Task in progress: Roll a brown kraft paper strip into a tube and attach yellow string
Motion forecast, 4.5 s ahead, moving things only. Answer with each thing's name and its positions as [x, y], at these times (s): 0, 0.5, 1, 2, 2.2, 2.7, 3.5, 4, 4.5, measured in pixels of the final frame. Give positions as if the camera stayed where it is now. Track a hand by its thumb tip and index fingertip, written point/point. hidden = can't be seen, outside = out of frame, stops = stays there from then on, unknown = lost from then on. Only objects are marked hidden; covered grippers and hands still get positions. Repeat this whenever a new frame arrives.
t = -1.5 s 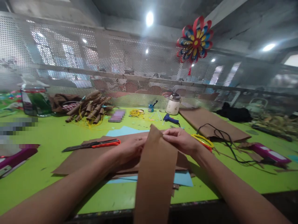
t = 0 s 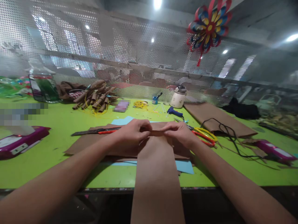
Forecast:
brown kraft paper strip: [157, 176] [161, 178] [160, 176] [161, 172] [161, 172] [159, 174] [167, 175] stops
left hand: [151, 131]/[153, 133] [158, 137]/[158, 144] [161, 136]/[161, 141] [156, 133]/[153, 138] [157, 133]/[153, 139] [156, 133]/[152, 140] [152, 135]/[147, 143] [153, 133]/[146, 140] [151, 134]/[147, 139]
right hand: [164, 133]/[161, 131] [161, 136]/[157, 136] [160, 136]/[159, 137] [161, 132]/[162, 134] [161, 132]/[161, 134] [163, 132]/[167, 139] [164, 129]/[169, 135] [168, 127]/[172, 132] [169, 127]/[173, 133]

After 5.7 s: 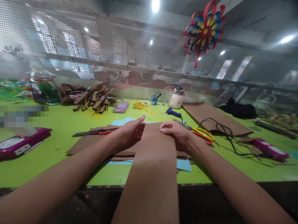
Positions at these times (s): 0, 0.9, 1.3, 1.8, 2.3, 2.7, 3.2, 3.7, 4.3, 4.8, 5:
brown kraft paper strip: [153, 173] [154, 173] [151, 177] [158, 175] [158, 173] [159, 172] [159, 170] [159, 169] [159, 169] [161, 170] [162, 170]
left hand: [149, 118]/[153, 129] [150, 130]/[152, 128] [151, 128]/[152, 133] [156, 135]/[160, 140] [155, 135]/[155, 140] [153, 136]/[151, 139] [154, 135]/[152, 137] [155, 134]/[157, 138] [157, 133]/[158, 136] stops
right hand: [161, 132]/[161, 130] [162, 131]/[161, 127] [161, 135]/[156, 133] [159, 135]/[155, 134] [158, 137]/[154, 135] [161, 134]/[159, 133] [161, 131]/[160, 132] [161, 131]/[160, 131] [158, 133]/[157, 133] stops

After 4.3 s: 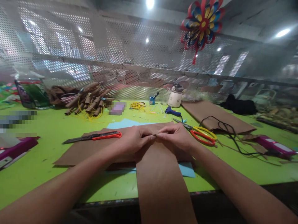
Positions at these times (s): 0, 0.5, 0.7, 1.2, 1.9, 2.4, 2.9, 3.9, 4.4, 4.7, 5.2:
brown kraft paper strip: [160, 178] [162, 179] [163, 179] [166, 178] [165, 177] [164, 176] [166, 176] [170, 180] [172, 179] [174, 180] [171, 176]
left hand: [156, 137]/[158, 140] [153, 139]/[159, 140] [154, 139]/[159, 140] [148, 142]/[144, 146] [152, 134]/[147, 145] [151, 132]/[144, 144] [153, 136]/[152, 140] [154, 135]/[155, 143] unknown
right hand: [157, 137]/[156, 137] [159, 137]/[157, 136] [159, 137]/[158, 137] [162, 133]/[161, 133] [164, 130]/[162, 128] [162, 131]/[160, 130] [162, 131]/[160, 131] [162, 130]/[164, 136] [165, 128]/[166, 131] [165, 127]/[165, 130] [166, 125]/[167, 129]

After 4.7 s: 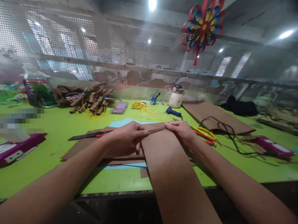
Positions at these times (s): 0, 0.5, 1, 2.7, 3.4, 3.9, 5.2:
brown kraft paper strip: [173, 175] [171, 172] [164, 170] [162, 170] [189, 167] [159, 178] [152, 189]
left hand: [152, 134]/[146, 141] [150, 131]/[147, 133] [147, 126]/[144, 126] [155, 131]/[157, 132] [148, 124]/[150, 129] unknown

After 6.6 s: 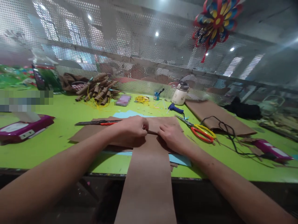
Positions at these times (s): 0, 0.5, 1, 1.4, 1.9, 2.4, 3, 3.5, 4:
brown kraft paper strip: [149, 176] [151, 168] [151, 168] [151, 167] [151, 168] [154, 167] [156, 170] [156, 168] [161, 168]
left hand: [145, 132]/[143, 134] [153, 128]/[150, 134] [155, 129]/[153, 134] [155, 129]/[156, 132] [155, 127]/[153, 132] [155, 128]/[155, 131] [152, 130]/[149, 135] [150, 131]/[142, 136] [152, 128]/[144, 131]
right hand: [160, 135]/[161, 136] [161, 129]/[161, 133] [161, 125]/[160, 131] [161, 127]/[160, 128] [162, 126]/[160, 128] [163, 127]/[159, 127] [163, 127]/[160, 129] [162, 127]/[160, 129] [166, 123]/[166, 126]

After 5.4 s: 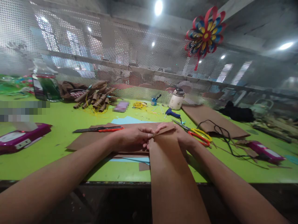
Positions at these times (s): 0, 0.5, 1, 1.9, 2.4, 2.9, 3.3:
brown kraft paper strip: [172, 175] [202, 92] [146, 183] [159, 187] [158, 188] [158, 191] [160, 194]
left hand: [155, 136]/[158, 138] [149, 129]/[151, 128] [154, 134]/[155, 138] [149, 138]/[150, 138] [149, 137]/[149, 138] [145, 140]/[147, 139] [146, 142]/[147, 142]
right hand: [160, 137]/[157, 133] [172, 120]/[167, 128] [159, 140]/[155, 141] [159, 137]/[157, 138] [156, 137]/[155, 140] [161, 138]/[158, 141] [163, 139]/[160, 141]

